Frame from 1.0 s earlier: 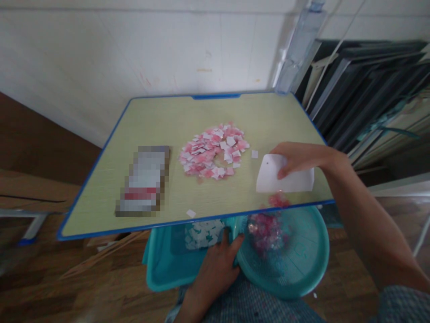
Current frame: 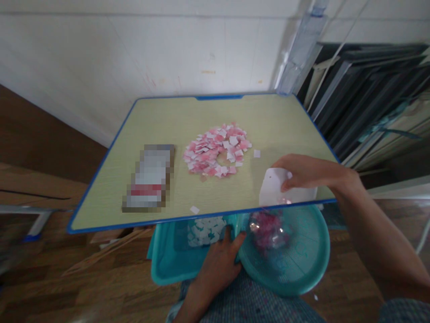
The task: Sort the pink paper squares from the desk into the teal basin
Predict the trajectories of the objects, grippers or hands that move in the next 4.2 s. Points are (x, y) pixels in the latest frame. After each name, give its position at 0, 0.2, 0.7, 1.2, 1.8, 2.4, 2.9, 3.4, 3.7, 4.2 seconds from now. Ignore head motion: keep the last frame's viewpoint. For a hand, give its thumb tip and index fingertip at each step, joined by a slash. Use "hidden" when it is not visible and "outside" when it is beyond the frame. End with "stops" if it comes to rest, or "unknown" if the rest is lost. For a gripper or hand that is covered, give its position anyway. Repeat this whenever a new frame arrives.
white plastic scraper card: (287, 188) (286, 190) (289, 204) (282, 154) (244, 186) (214, 183) (216, 192) (212, 197) (237, 171) (254, 165)
white paper square: (257, 153) (257, 153) (257, 153) (257, 153) (229, 188) (196, 210) (196, 221) hidden hidden hidden
white paper square: (194, 210) (194, 210) (194, 210) (194, 210) (194, 210) (194, 210) (193, 220) hidden hidden hidden
left hand: (236, 261)/(244, 235) (235, 261)/(244, 234) (235, 261)/(245, 234) (235, 262)/(245, 234) (236, 265)/(247, 237) (240, 268)/(249, 238) (242, 266)/(249, 238) (241, 266)/(248, 238) (239, 267)/(248, 239) (237, 266)/(248, 239)
right hand: (284, 188)/(275, 184) (286, 189)/(275, 184) (296, 200)/(293, 205) (290, 153)/(288, 155) (256, 180)/(248, 186) (218, 181)/(208, 173) (212, 193)/(202, 182) (211, 197)/(201, 186) (243, 169)/(237, 170) (271, 155)/(256, 163)

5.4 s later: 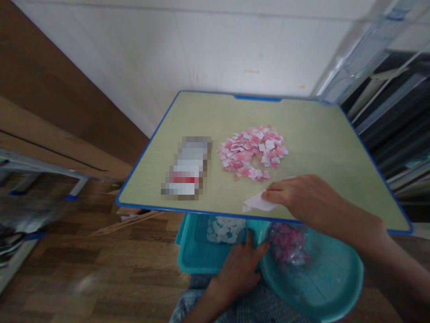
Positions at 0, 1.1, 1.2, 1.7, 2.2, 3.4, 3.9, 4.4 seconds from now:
white plastic scraper card: (262, 202) (263, 211) (260, 214) (247, 226) (276, 180) (297, 203) (274, 212) hidden
right hand: (279, 200)/(265, 200) (285, 218)/(271, 215) (283, 222)/(268, 219) (271, 233)/(262, 236) (298, 181)/(276, 182) (325, 201)/(303, 208) (286, 212)/(274, 214) unknown

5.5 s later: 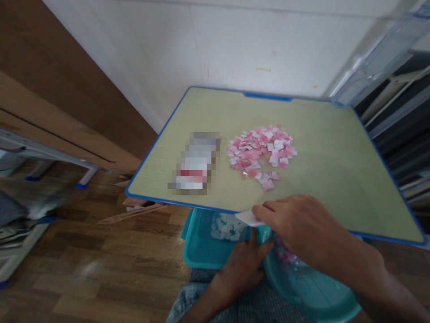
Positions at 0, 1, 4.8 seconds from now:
white plastic scraper card: (251, 218) (292, 196) (350, 219)
right hand: (272, 224)/(266, 230) (320, 198)/(294, 197) (362, 221)/(349, 225)

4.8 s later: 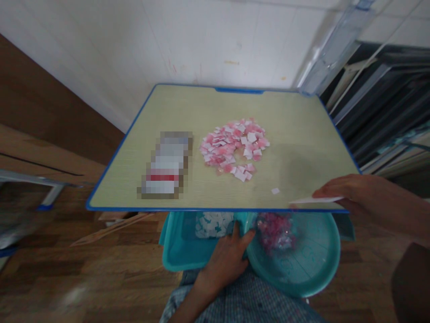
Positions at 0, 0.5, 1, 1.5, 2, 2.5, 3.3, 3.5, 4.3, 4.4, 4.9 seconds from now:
white plastic scraper card: (316, 200) (315, 203) (315, 206) (273, 183) (287, 198) (282, 167) (298, 187) (284, 173) (269, 193) (263, 186) (234, 174)
pale paper square: (275, 191) (275, 191) (275, 191) (275, 191) (275, 191) (275, 191) (274, 190) (263, 175) (259, 170) (259, 170) hidden

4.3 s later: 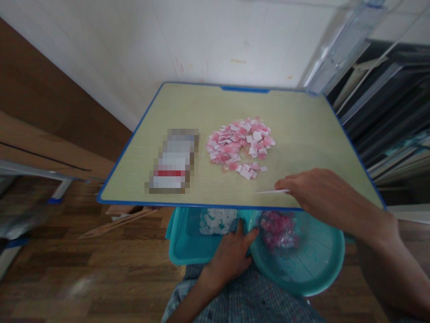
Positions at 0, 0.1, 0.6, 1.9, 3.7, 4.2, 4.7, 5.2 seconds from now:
white plastic scraper card: (273, 191) (268, 184) (239, 172) hidden (322, 205) (324, 198) (326, 192) (295, 168)
right hand: (292, 193)/(276, 192) (287, 188)/(272, 186) (262, 170)/(250, 174) unknown

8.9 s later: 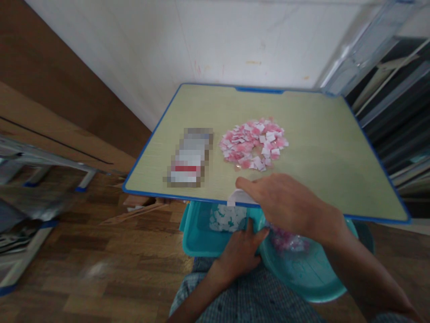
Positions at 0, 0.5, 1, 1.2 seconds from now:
white plastic scraper card: (241, 196) (229, 215) (279, 176) (278, 174)
right hand: (252, 200)/(244, 197) (254, 215)/(246, 221) (300, 176)/(280, 178) (303, 176)/(283, 177)

